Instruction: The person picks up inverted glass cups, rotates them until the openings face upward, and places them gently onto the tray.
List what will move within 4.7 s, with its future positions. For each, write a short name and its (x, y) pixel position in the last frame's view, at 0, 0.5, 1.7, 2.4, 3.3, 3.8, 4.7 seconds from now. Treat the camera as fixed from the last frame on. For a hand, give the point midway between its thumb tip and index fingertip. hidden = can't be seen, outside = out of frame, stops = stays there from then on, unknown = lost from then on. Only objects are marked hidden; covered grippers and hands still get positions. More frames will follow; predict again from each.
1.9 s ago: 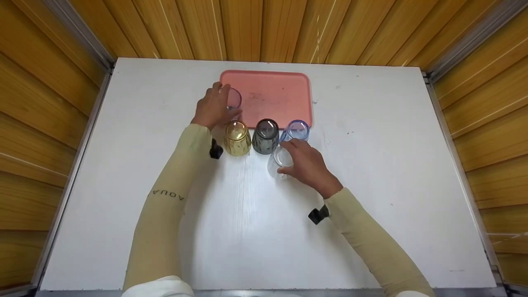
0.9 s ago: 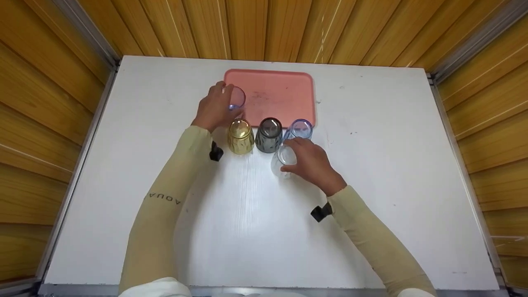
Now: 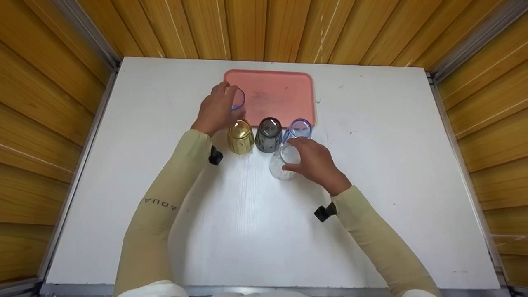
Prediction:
clear glass cup: (285, 161) (285, 161) (286, 160) (286, 157) (285, 148) (284, 140) (284, 135)
left hand: (246, 102) (250, 106) (255, 111) (257, 113) (261, 115) (263, 118) (273, 125)
right hand: (290, 158) (291, 156) (293, 154) (293, 152) (295, 145) (297, 139) (298, 133)

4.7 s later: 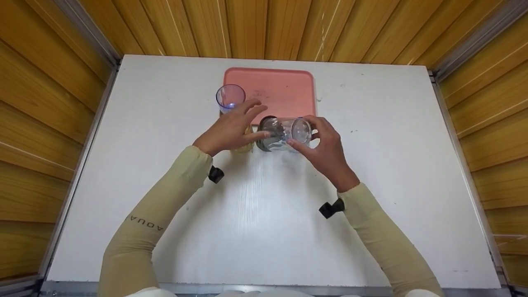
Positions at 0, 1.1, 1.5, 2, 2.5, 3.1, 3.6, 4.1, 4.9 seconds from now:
left hand: (273, 124) (280, 133) (280, 135) (279, 135) (278, 136) (278, 135) (280, 131) (282, 123) (277, 123)

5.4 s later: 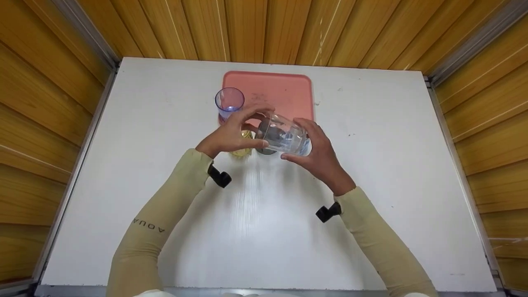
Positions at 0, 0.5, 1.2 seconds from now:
left hand: (277, 129) (278, 136) (282, 147)
right hand: (292, 141) (290, 142) (285, 149)

